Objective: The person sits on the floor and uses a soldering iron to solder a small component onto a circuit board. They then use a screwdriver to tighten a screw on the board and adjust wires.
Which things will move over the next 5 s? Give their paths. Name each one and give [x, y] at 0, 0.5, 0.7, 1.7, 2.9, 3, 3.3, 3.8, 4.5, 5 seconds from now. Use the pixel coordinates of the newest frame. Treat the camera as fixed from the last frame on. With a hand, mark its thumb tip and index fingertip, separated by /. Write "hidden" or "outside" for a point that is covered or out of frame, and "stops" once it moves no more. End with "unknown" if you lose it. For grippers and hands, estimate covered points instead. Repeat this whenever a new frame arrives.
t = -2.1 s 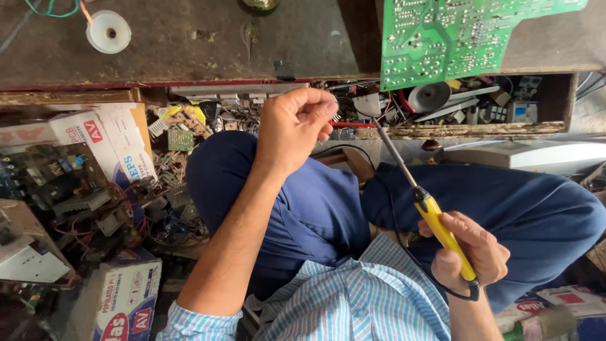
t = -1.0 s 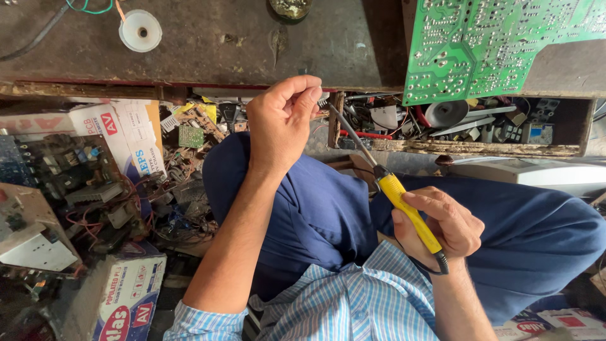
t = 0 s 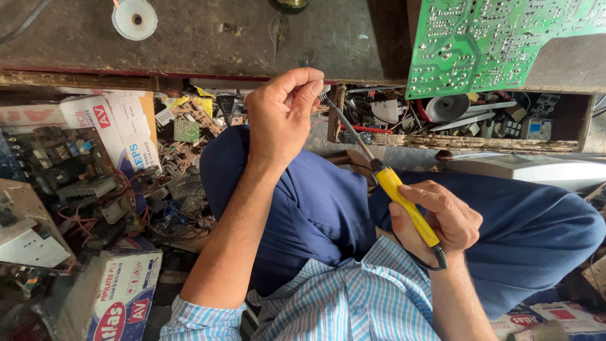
yellow soldering iron: [389, 184] [501, 204] [584, 176] hidden hidden hidden hidden hidden hidden hidden
small multi-pin transistor component: [323, 92] [317, 81] [317, 79] [295, 73] [296, 96] [339, 128] [425, 151] [425, 152] [433, 167] [431, 169]
wooden tool drawer: [461, 117] [461, 117] [461, 117] [453, 121] [473, 136] stops
metal tweezers: [462, 121] [462, 121] [462, 121] [462, 121] [462, 121] [462, 121] [472, 136] [493, 168] [460, 177] [458, 177]
left hand: [321, 81]/[319, 73] [310, 79]/[318, 67] [303, 73]/[314, 67] [284, 68]/[289, 65] [293, 92]/[293, 79] [331, 125]/[334, 113] [412, 148]/[419, 143] [415, 150]/[421, 148] [421, 163]/[431, 163] [420, 162]/[432, 163]
right hand: [393, 199]/[407, 185] [507, 254]/[519, 230] [588, 249]/[567, 214] [395, 112]/[404, 107] [471, 172]/[473, 160] [474, 166]/[471, 157] [462, 158]/[458, 155] [489, 168]/[505, 144] [466, 181]/[476, 170] [467, 179]/[471, 170]

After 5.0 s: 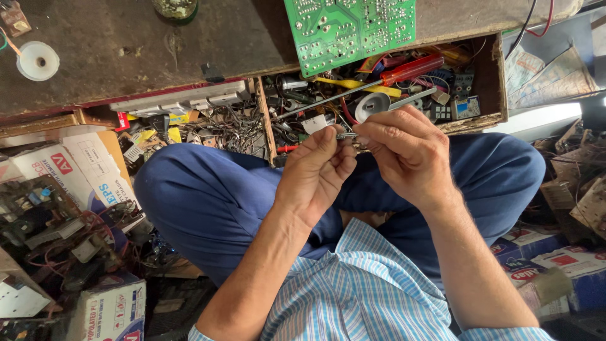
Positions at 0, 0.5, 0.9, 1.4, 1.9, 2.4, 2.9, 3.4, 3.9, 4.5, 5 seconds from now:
small multi-pin transistor component: [340, 136] [332, 131] [347, 145] [350, 143] [340, 136] [350, 142] [351, 142] [350, 141] [341, 131] [352, 140] [357, 144]
metal tweezers: [365, 137] [391, 142] [375, 160] [371, 159] [372, 176] [371, 190] hidden hidden hidden [379, 149] [370, 148]
left hand: [328, 132]/[340, 130] [318, 128]/[328, 125] [337, 142]/[345, 130] [348, 148]/[353, 131] [338, 144]/[339, 119] [348, 146]/[351, 124] [349, 145]/[352, 126] [350, 146]/[352, 124] [340, 136]/[342, 116] [341, 139]/[351, 127] [346, 144]/[357, 135]
right hand: [363, 135]/[358, 125] [375, 141]/[374, 126] [360, 164]/[354, 155] [367, 149]/[358, 151] [375, 156]/[356, 151] [366, 156]/[350, 162] [363, 154]/[351, 162] [364, 153]/[354, 162] [365, 153]/[352, 156] [381, 149]/[387, 135] [378, 144]/[378, 134]

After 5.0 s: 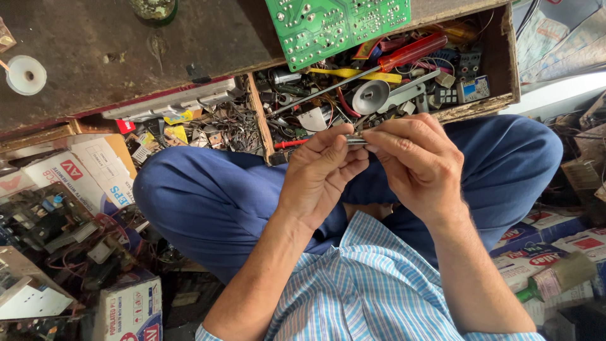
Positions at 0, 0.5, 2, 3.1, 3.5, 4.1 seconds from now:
small multi-pin transistor component: [349, 140] [348, 139] [332, 134] outside outside outside
large green and tan circuit board: [338, 24] [338, 24] [338, 24] outside outside outside
metal tweezers: [365, 142] [365, 140] [396, 112] [411, 91] stops
left hand: [337, 141]/[349, 130] [335, 138]/[348, 126] [325, 137]/[336, 120] [268, 7]/outside [275, 26]/outside [326, 106]/[312, 54]
right hand: [370, 140]/[368, 131] [375, 140]/[374, 129] [394, 121]/[403, 96] outside outside outside

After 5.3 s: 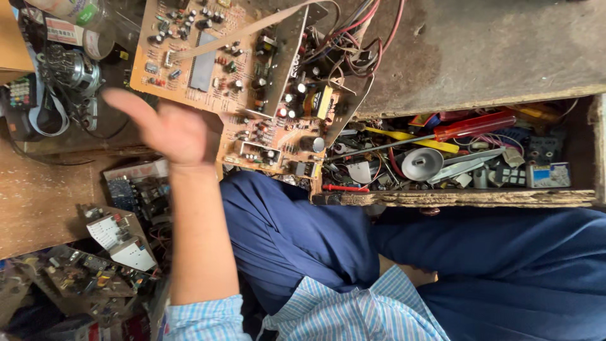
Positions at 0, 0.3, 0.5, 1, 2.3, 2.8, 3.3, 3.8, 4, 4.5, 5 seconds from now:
small multi-pin transistor component: hidden hidden [442, 273] [406, 213] [325, 64] [308, 57] [288, 58] [295, 58] [296, 61] [301, 68] hidden
large green and tan circuit board: [251, 76] [254, 82] [261, 81] [283, 98] [297, 63] [294, 67] [289, 68] stops
left hand: [114, 97]/[161, 38] [161, 90]/[186, 51] [173, 82]/[202, 48] [190, 75]/[223, 49] [179, 10]/outside [179, 15]/outside [177, 14]/outside [179, 16]/outside stops

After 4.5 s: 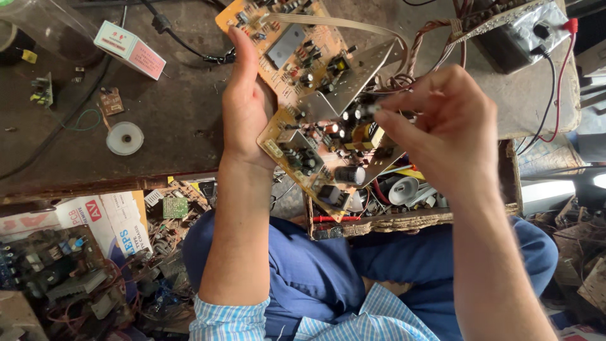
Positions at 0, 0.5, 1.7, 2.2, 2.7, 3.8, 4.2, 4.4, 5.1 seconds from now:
right hand: [384, 112]/[413, 103] [357, 99]/[393, 96] [352, 96]/[374, 96] [352, 96]/[372, 97] [351, 97]/[373, 99] [350, 98]/[371, 96] [354, 96]/[372, 97] [352, 97]/[372, 99] [348, 104]/[371, 100]

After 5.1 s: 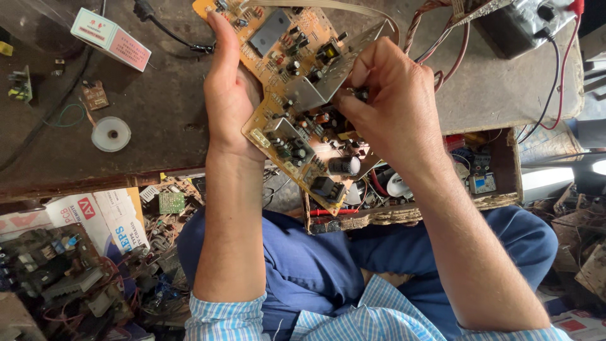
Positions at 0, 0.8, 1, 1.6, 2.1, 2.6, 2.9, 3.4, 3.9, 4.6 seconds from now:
large green and tan circuit board: [300, 95] [298, 93] [310, 92] [309, 91] [306, 92] [298, 93] [322, 103] [463, 145] [442, 123] [468, 136]
left hand: [209, 20]/[273, 2] [210, 24]/[264, 9] [226, 24]/[276, 9] [226, 22]/[278, 6] [217, 25]/[269, 9] [207, 32]/[258, 10] [245, 51]/[269, 19] [540, 242]/[537, 149] [441, 164]/[420, 107] [447, 162]/[444, 98]
right hand: [343, 94]/[367, 89] [383, 126]/[394, 128] [397, 156]/[407, 163] [376, 132]/[379, 123] [371, 129]/[374, 105] [365, 130]/[368, 96] [421, 102]/[410, 101] [458, 140]/[435, 113] [429, 131]/[406, 110] [428, 140]/[408, 115]

